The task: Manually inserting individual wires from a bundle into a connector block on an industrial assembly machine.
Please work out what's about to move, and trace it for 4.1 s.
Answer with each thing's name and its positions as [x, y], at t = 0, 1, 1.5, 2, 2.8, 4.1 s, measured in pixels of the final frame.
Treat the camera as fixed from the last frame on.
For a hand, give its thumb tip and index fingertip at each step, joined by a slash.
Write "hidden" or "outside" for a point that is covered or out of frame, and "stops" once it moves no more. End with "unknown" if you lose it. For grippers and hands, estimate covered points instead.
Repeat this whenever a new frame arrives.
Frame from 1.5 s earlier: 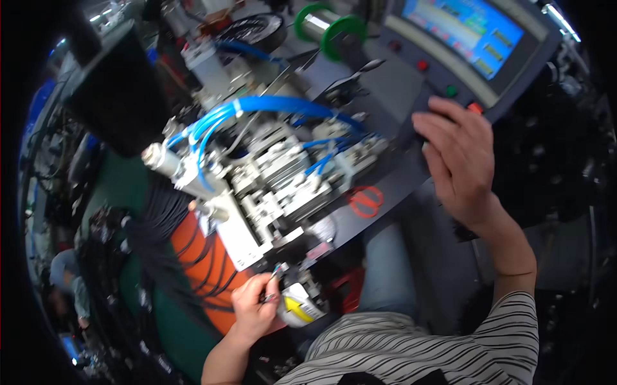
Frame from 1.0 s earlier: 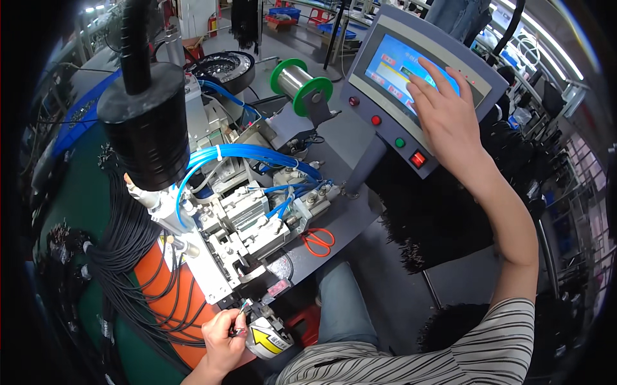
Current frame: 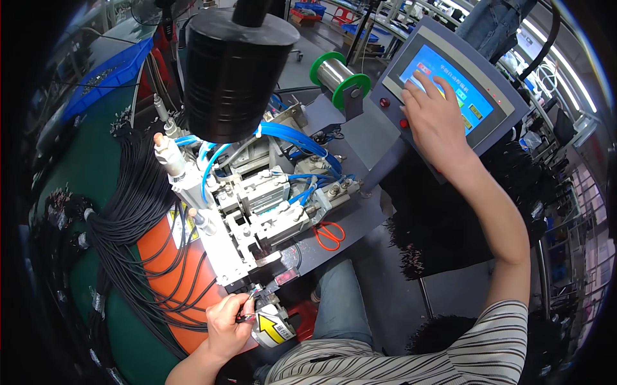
left hand: [250, 302]/[248, 301] [257, 306]/[254, 303] [256, 305]/[256, 303] [251, 305]/[257, 309] [255, 307]/[258, 317] [258, 310]/[254, 293]
right hand: [413, 107]/[408, 93] [267, 293]/[253, 286] [266, 293]/[252, 294] [263, 294]/[252, 293] [264, 298]/[259, 298] [268, 284]/[265, 281]

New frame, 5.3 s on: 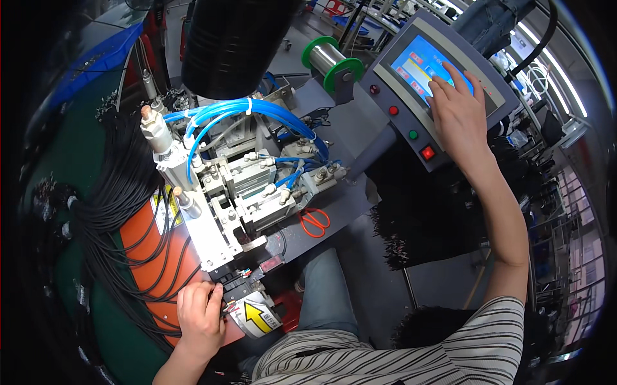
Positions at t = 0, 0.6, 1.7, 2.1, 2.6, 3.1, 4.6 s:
black cable with colored wire ends: hidden [229, 304] [243, 291] [238, 283] [241, 284] [242, 285] [244, 274]
black cable with colored wire ends: hidden hidden hidden [237, 303] [232, 302] [223, 299] [244, 306]
black cable with colored wire ends: hidden hidden [226, 317] [240, 312] [234, 309] [220, 303] [248, 312]
left hand: [217, 307]/[218, 287] [226, 296]/[222, 288] [248, 306]/[244, 292] [245, 293]/[240, 287] [244, 298]/[241, 294] [240, 291]/[244, 303] [238, 305]/[242, 276]
right hand: [438, 99]/[433, 83] [248, 308]/[233, 291] [248, 288]/[244, 286] [248, 288]/[239, 271] [253, 277]/[240, 278] [252, 281]/[242, 281] [257, 274]/[257, 272]

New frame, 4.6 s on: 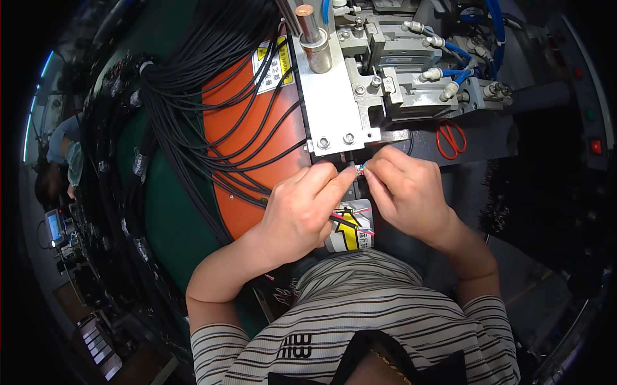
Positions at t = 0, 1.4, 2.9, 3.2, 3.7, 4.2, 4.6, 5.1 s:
black cable with colored wire ends: [355, 170] [286, 163] [346, 187] [350, 188] [349, 188] [361, 183] [344, 182] [347, 180]
black cable with colored wire ends: [337, 211] [351, 185] [323, 209] [328, 208] [328, 214] [338, 213] [322, 214] [323, 207]
black cable with colored wire ends: [339, 220] [322, 218] [318, 219] [323, 219] [322, 225] [340, 223] [327, 221] [326, 213]
left hand: [330, 205]/[352, 172] [343, 198]/[346, 184] [332, 194]/[337, 186] [333, 192]/[338, 187] [335, 198]/[341, 184] [346, 193]/[352, 179] [343, 188]/[344, 187] [350, 190]/[352, 190]
right hand: [371, 176]/[372, 173] [368, 179]/[358, 177] unknown

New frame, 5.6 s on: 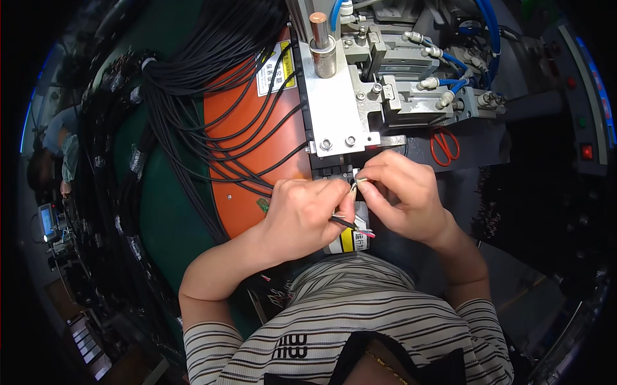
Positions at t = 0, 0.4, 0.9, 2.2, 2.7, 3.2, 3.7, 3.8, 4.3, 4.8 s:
black cable with colored wire ends: [352, 187] [350, 175] [355, 173] [333, 174] [285, 161] stops
black cable with colored wire ends: [335, 211] [342, 212] [344, 212] [324, 208] [332, 198] [344, 183] [361, 188] [351, 183] [347, 181] [353, 190]
black cable with colored wire ends: [339, 221] [343, 219] [343, 218] [311, 211] [318, 211] [326, 211] [353, 222] [341, 219] [335, 215] [350, 225]
left hand: [346, 197]/[346, 193] [322, 198]/[345, 171] [326, 198]/[351, 169] [299, 199]/[314, 178] [313, 201]/[318, 186] [339, 192]/[341, 175] [349, 193]/[351, 182] [347, 191]/[345, 183] [346, 187]/[345, 181] [344, 203]/[345, 193]

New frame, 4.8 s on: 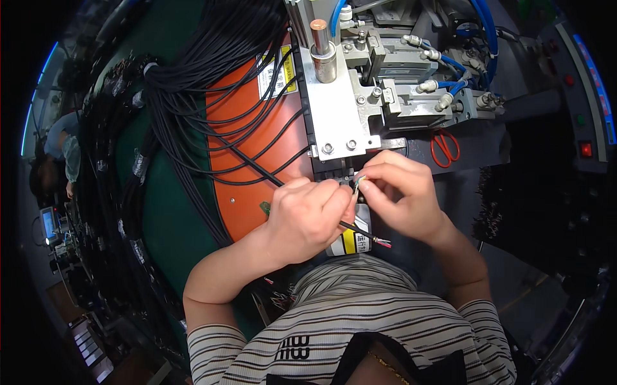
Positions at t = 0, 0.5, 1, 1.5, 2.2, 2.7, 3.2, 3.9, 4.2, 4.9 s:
black cable with colored wire ends: [354, 193] [352, 177] [357, 176] [356, 175] [289, 156] stops
black cable with colored wire ends: [351, 227] [352, 219] [358, 221] [357, 221] [307, 230] [330, 185] [357, 190] [355, 191] [344, 188] [346, 187]
left hand: [345, 205]/[346, 195] [332, 199]/[350, 171] [340, 206]/[358, 180] [338, 208]/[355, 179] [299, 195]/[309, 178] [332, 198]/[338, 188] [345, 197]/[351, 181] [345, 198]/[348, 195] [347, 192]/[344, 194] [349, 201]/[345, 206]
right hand: [365, 183]/[359, 179] [368, 180]/[371, 178] [372, 179]/[371, 174] [367, 176]/[367, 169] [368, 177]/[370, 170] [354, 192]/[346, 181] [370, 184]/[360, 182] [367, 185]/[356, 183] [362, 193]/[357, 167] [368, 184]/[357, 175]

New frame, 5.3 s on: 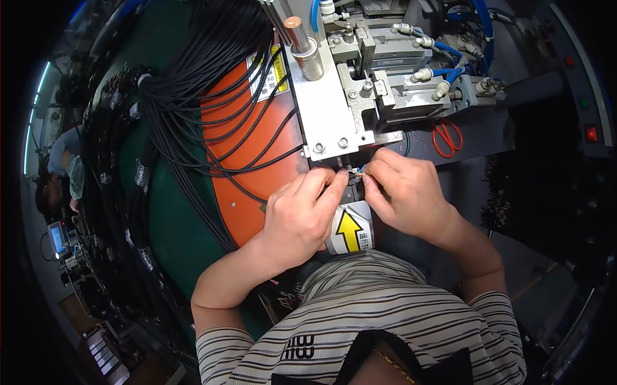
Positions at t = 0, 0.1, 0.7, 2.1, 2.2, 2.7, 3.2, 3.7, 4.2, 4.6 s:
bundle of black cables: [172, 166] [172, 166] [172, 166] [212, 215] [207, 201] [217, 177] [220, 170] stops
black cable with colored wire ends: [349, 174] [349, 174] [353, 169] [298, 161] stops
black cable with colored wire ends: hidden hidden hidden hidden hidden [343, 185] [357, 182] [353, 187] stops
left hand: [331, 195]/[346, 173] [329, 198]/[346, 171] [345, 200]/[352, 178] [242, 240]/[224, 216] [293, 240]/[296, 213] [329, 207]/[327, 186] [343, 203]/[346, 182] [354, 198]/[348, 187] [354, 196]/[348, 190] [336, 214]/[344, 199]
right hand: [368, 178]/[372, 175] [367, 178]/[371, 174] [370, 170]/[373, 167] [290, 250]/[288, 265] [316, 240]/[304, 257] [360, 184]/[349, 172] [367, 171]/[356, 172] [352, 190]/[350, 168] [371, 189]/[356, 180] [371, 188]/[357, 182]

